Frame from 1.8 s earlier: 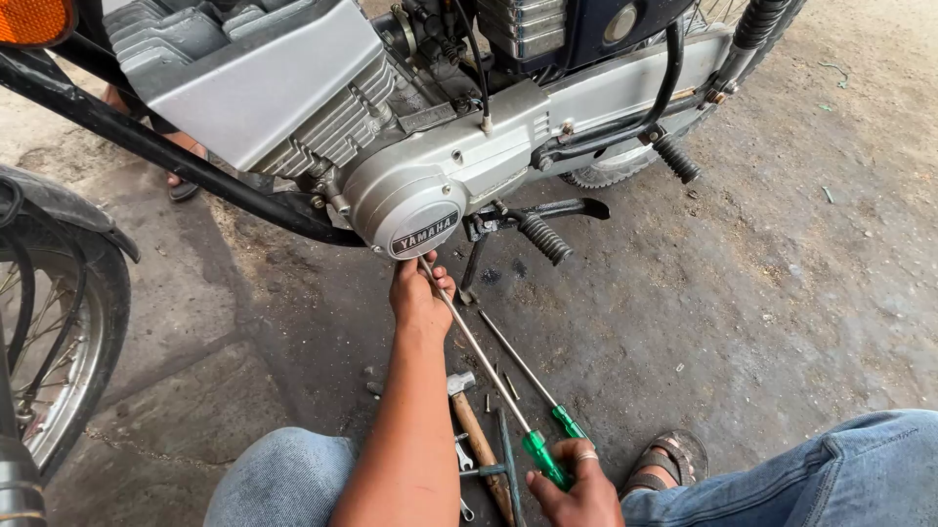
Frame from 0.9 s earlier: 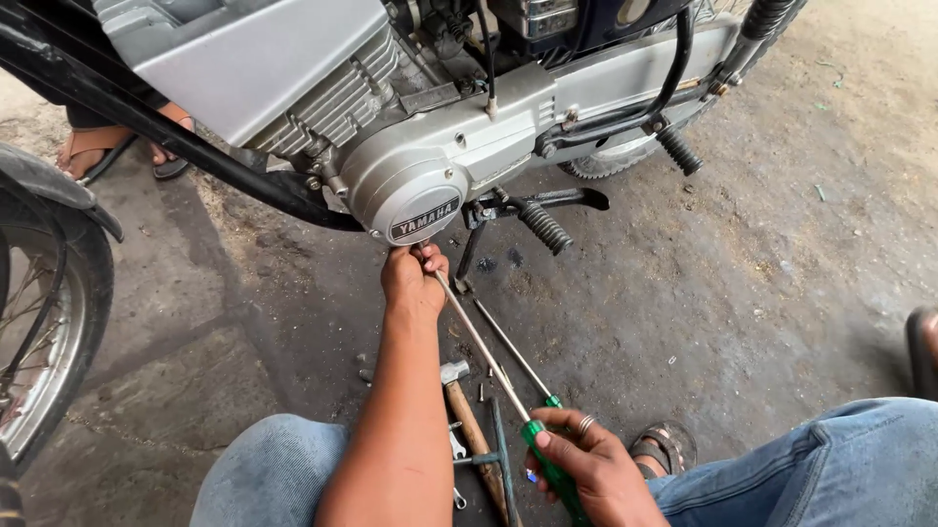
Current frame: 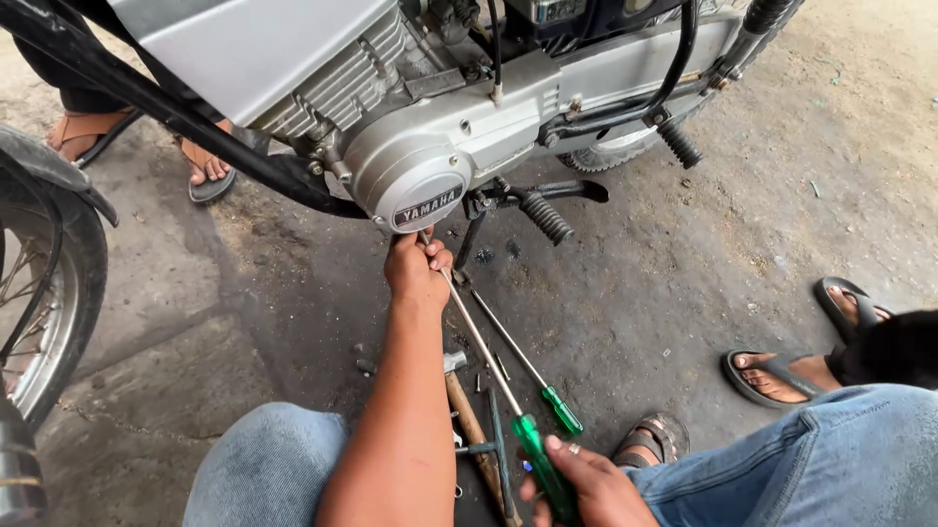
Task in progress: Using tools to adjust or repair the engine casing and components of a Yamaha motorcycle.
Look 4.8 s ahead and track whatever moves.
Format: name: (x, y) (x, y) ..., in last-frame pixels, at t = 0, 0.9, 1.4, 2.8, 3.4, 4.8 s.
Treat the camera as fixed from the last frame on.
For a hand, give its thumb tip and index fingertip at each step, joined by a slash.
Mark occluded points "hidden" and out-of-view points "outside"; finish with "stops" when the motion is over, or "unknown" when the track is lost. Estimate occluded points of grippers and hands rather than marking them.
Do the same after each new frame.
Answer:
long green-handled screwdriver: (501, 381) (508, 377) (501, 384) (506, 366) (511, 356) (519, 351)
right hand: (541, 440)/(527, 480) (554, 426)/(540, 425) (536, 429)/(531, 442) (538, 424)/(558, 405) (545, 427)/(554, 404) (560, 413)/(573, 387)

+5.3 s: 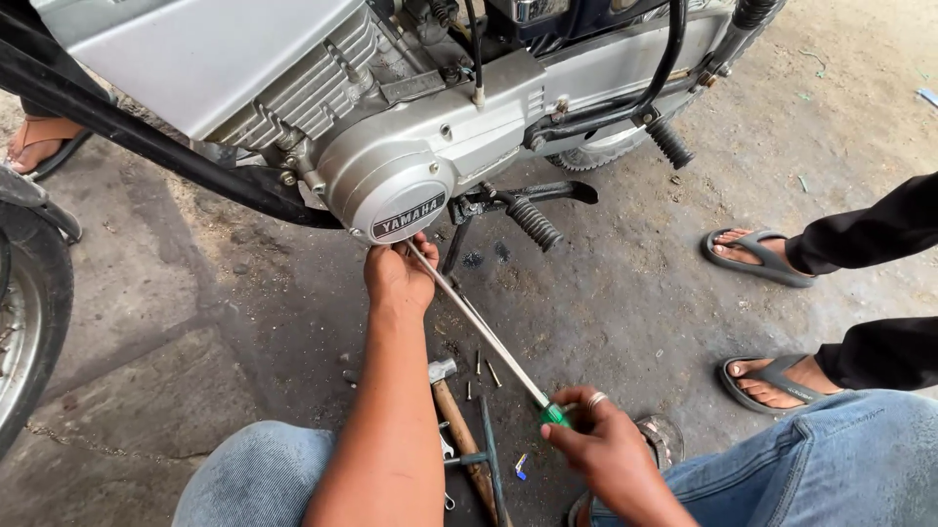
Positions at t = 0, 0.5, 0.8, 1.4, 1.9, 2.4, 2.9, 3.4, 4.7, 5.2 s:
long green-handled screwdriver: (507, 357) (557, 358) (626, 357) (555, 347) (555, 347) (555, 347) (555, 347) (555, 347) (562, 358) (547, 360)
right hand: (545, 428)/(540, 417) (597, 435)/(607, 418) (671, 401)/(687, 387) (619, 361)/(628, 340) (598, 216)/(611, 201) (572, 193)/(587, 179) (586, 197)/(600, 188) (558, 237)/(573, 219) (577, 392)/(590, 381) (568, 404)/(575, 396)

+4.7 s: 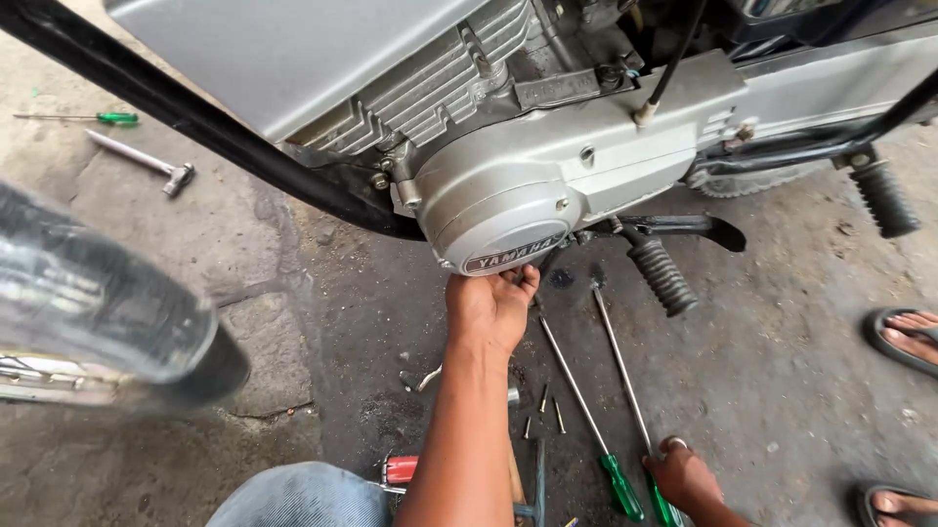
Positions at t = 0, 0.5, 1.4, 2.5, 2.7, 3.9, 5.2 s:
long green-handled screwdriver: (638, 413) (620, 415) (580, 465) (572, 459) (570, 452) (582, 476) (569, 473)
left hand: (477, 244)/(491, 233) (476, 246)/(489, 243) (487, 250)/(496, 246) (493, 258)/(491, 250) (492, 256)/(490, 250) (480, 248)/(482, 239) (479, 247)/(483, 238)
right hand: (646, 458)/(665, 449) (633, 476)/(643, 467) outside/(616, 521) outside/(594, 521) outside/(585, 516) outside outside

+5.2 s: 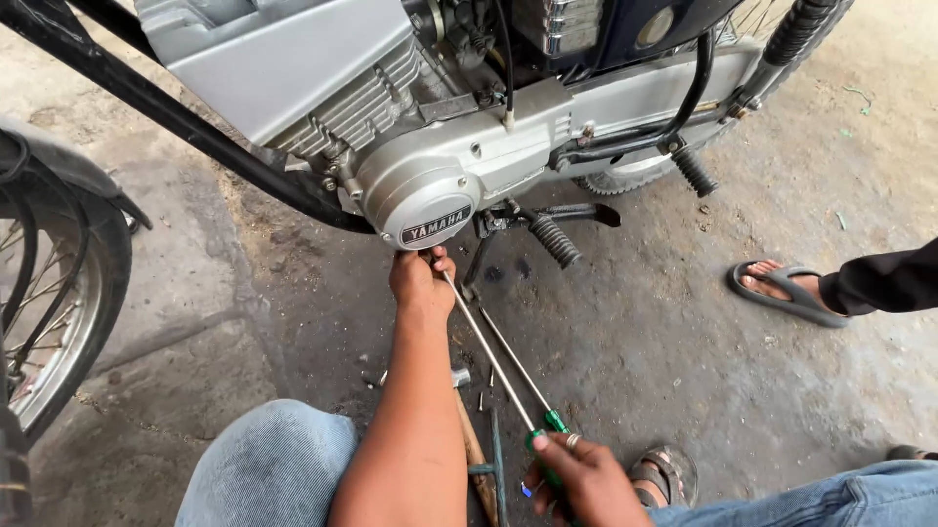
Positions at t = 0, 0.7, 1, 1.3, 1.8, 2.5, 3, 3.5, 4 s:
long green-handled screwdriver: (509, 389) (515, 376) (526, 376) (529, 439) (523, 383) stops
left hand: (415, 234)/(416, 227) (416, 231)/(425, 229) (418, 233)/(425, 226) (413, 231)/(422, 222) (368, 210)/(398, 223) (401, 179)/(392, 222) (398, 194)/(395, 224) (377, 208)/(397, 229) (427, 250)/(441, 236)
right hand: (539, 436)/(541, 440) (544, 438)/(559, 414) (577, 460)/(582, 436) (567, 440)/(572, 427) (608, 202)/(604, 197) (577, 85)/(581, 102) (572, 101)/(586, 109) (465, 195)/(453, 226) (490, 241)/(488, 255)

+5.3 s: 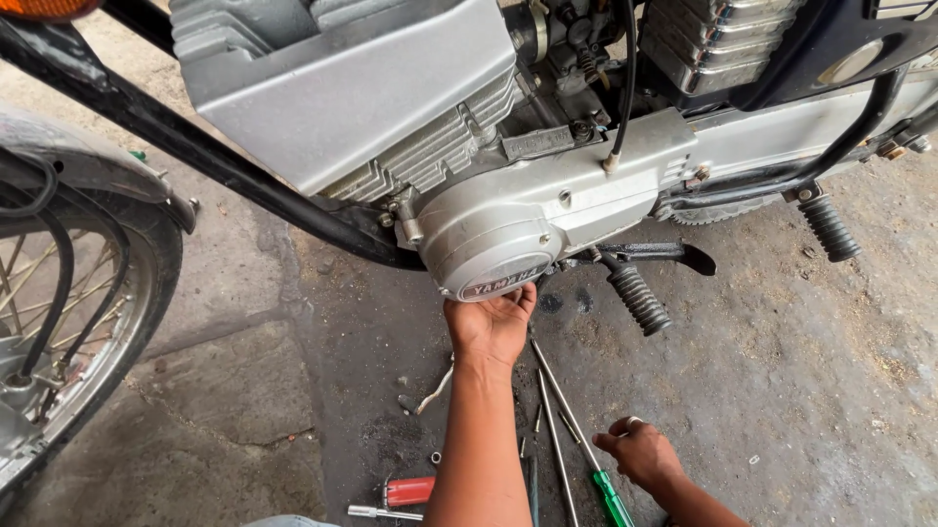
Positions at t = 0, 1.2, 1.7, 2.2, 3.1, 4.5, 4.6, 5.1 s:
long green-handled screwdriver: (560, 465) (561, 464) (558, 454) (555, 442) (557, 427) (576, 437) (574, 454) (572, 448)
left hand: (459, 268)/(489, 253) (460, 263)/(484, 257) (456, 260)/(479, 254) (460, 259)/(476, 253) (481, 258)/(491, 256) stops
right hand: (592, 435)/(611, 439) (572, 507)/(586, 499) unknown

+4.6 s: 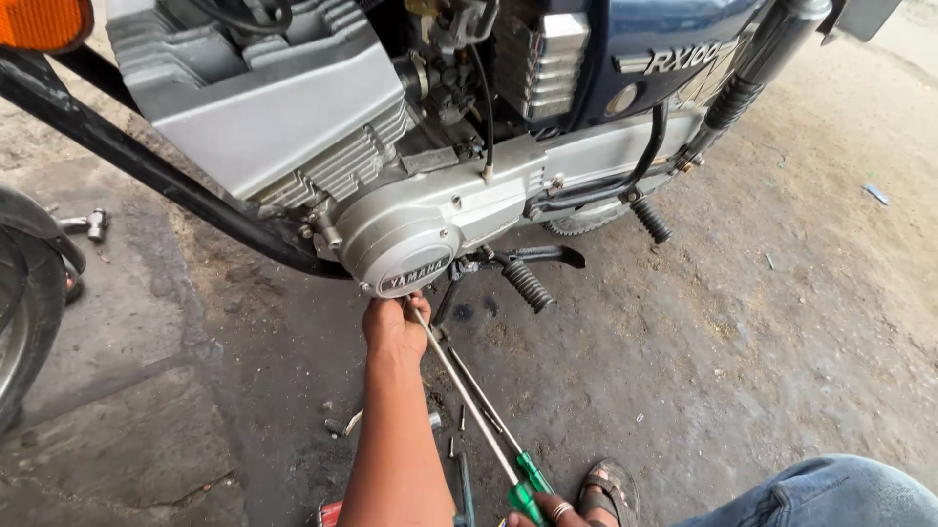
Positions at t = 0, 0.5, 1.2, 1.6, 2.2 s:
long green-handled screwdriver: (491, 439) (489, 436) (486, 433) (475, 430) (469, 433)
left hand: (391, 276)/(395, 273) (389, 278)/(395, 273) (389, 281)/(396, 276) (367, 276)/(389, 257) (375, 280)/(394, 266)

